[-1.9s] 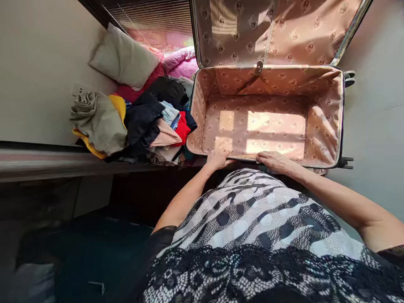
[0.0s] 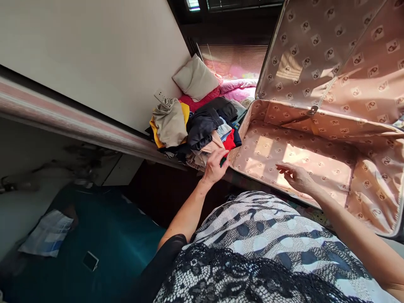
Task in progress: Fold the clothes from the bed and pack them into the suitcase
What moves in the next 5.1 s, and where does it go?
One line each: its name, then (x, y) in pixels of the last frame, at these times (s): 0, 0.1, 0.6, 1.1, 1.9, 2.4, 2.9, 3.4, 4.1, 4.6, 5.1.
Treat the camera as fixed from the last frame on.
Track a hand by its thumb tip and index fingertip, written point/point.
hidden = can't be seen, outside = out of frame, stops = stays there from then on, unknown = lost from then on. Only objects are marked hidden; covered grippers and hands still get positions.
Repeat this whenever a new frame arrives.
navy shorts with blue stripe: (202, 128) (202, 128) (205, 128) (199, 125) (203, 117) (189, 123) (194, 108) (181, 100) (150, 41) (213, 139) (250, 145)
black shorts with teal trim: hidden hidden hidden (201, 136) (202, 133) (203, 126) (197, 124) (191, 110) (140, 53) (221, 70) (280, 118)
left hand: (227, 158)/(229, 151) (211, 148)/(208, 140) (201, 142)/(198, 127) (184, 133)/(191, 123) (196, 122)/(197, 112) (176, 117)/(183, 119) (194, 113)/(192, 112) (176, 106)/(180, 109) (165, 92)/(149, 69) (205, 59)/(220, 61) (268, 104)/(267, 100)
right hand: (285, 174)/(273, 167) (278, 170)/(267, 164) (234, 156)/(230, 153) (209, 138)/(212, 136) (204, 118)/(213, 108) (216, 130)/(214, 119) (190, 114)/(189, 112) (195, 112)/(200, 108) (149, 14)/(154, 54) (242, 83)/(276, 29) (290, 128)/(306, 114)

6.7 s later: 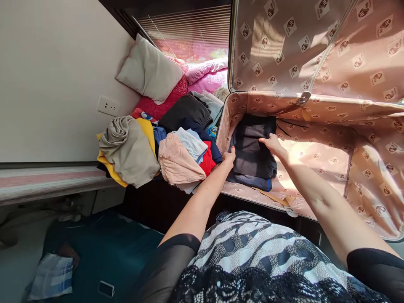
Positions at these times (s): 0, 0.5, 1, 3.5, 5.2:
navy shorts with blue stripe: (252, 180) (252, 151) (255, 149) (244, 165) (244, 165)
black shorts with teal trim: (254, 147) (320, 156) (333, 157) hidden (251, 132)
right hand: (259, 140)/(261, 138) (328, 150)/(337, 145) (268, 148)/(272, 151) unknown

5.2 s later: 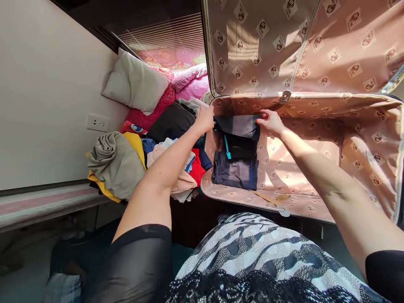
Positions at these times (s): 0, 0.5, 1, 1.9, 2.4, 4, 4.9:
left hand: (224, 121)/(219, 113) (228, 164)/(233, 154) (226, 202)/(230, 194) (233, 207)/(236, 199) (231, 203)/(235, 195) stops
right hand: (254, 123)/(255, 117) (245, 135)/(246, 131) unknown

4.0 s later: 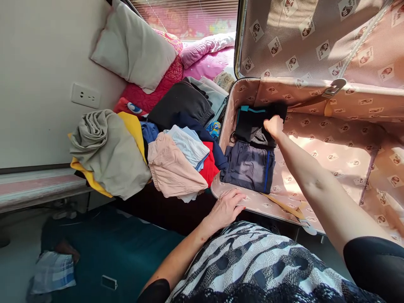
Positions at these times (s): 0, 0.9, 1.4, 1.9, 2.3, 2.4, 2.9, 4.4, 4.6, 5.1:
black shorts with teal trim: hidden (253, 125) (254, 126) (288, 122) (268, 119) (261, 126) (257, 125) (260, 126) (261, 127) (281, 128)
left hand: (243, 207)/(246, 199) (245, 208)/(247, 199) (256, 183)/(257, 178) (260, 133)/(266, 132) (246, 123)/(234, 113) (245, 132)/(232, 120) (250, 143)/(247, 127) (255, 158)/(250, 144) (248, 144)/(245, 132) (250, 118)/(251, 115)

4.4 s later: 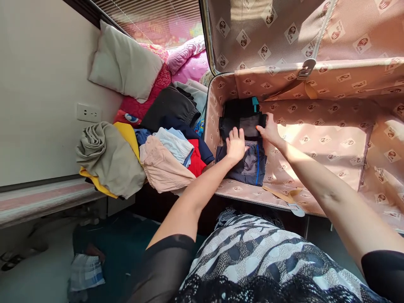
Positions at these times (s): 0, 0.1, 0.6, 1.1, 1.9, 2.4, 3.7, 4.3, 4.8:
black shorts with teal trim: (242, 119) (241, 119) (251, 117) (245, 116) (247, 112) (247, 114) (239, 122) stops
dark gray folded pants: (169, 108) (169, 108) (169, 108) (169, 108) (169, 108) (169, 108) (161, 113) (50, 54) (263, 164)
left hand: (247, 151)/(241, 137) (239, 138)/(235, 127) (232, 112)/(235, 109) (246, 125)/(242, 113) (249, 127)/(242, 116) (266, 160)/(263, 149) (194, 160)/(185, 144) (193, 159)/(186, 143) (189, 158)/(185, 143)
right hand: (254, 126)/(262, 116) (253, 122)/(259, 109) (262, 115)/(262, 113) (252, 117)/(259, 110) (250, 131)/(251, 120) (249, 128)/(251, 120) (168, 104)/(170, 96) (111, 60)/(103, 20) (302, 136)/(316, 119)

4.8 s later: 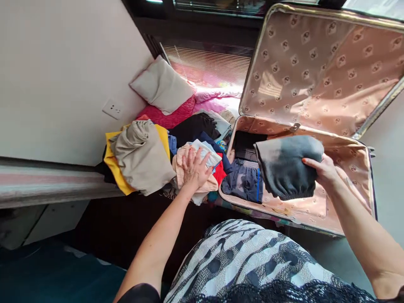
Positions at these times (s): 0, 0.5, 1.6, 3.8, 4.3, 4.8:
dark gray folded pants: (288, 166) (290, 156) (273, 160) stops
beige and yellow clothes bundle: (140, 157) (140, 157) (140, 157) (151, 155) (145, 157) (139, 154)
left hand: (210, 166)/(209, 153) (207, 166)/(204, 154) (215, 166)/(212, 152) (138, 146)/(116, 140) (117, 147)/(116, 143) (94, 139)/(62, 117)
right hand: (300, 159)/(305, 151) (290, 154)/(293, 152) (263, 149)/(267, 141) unknown

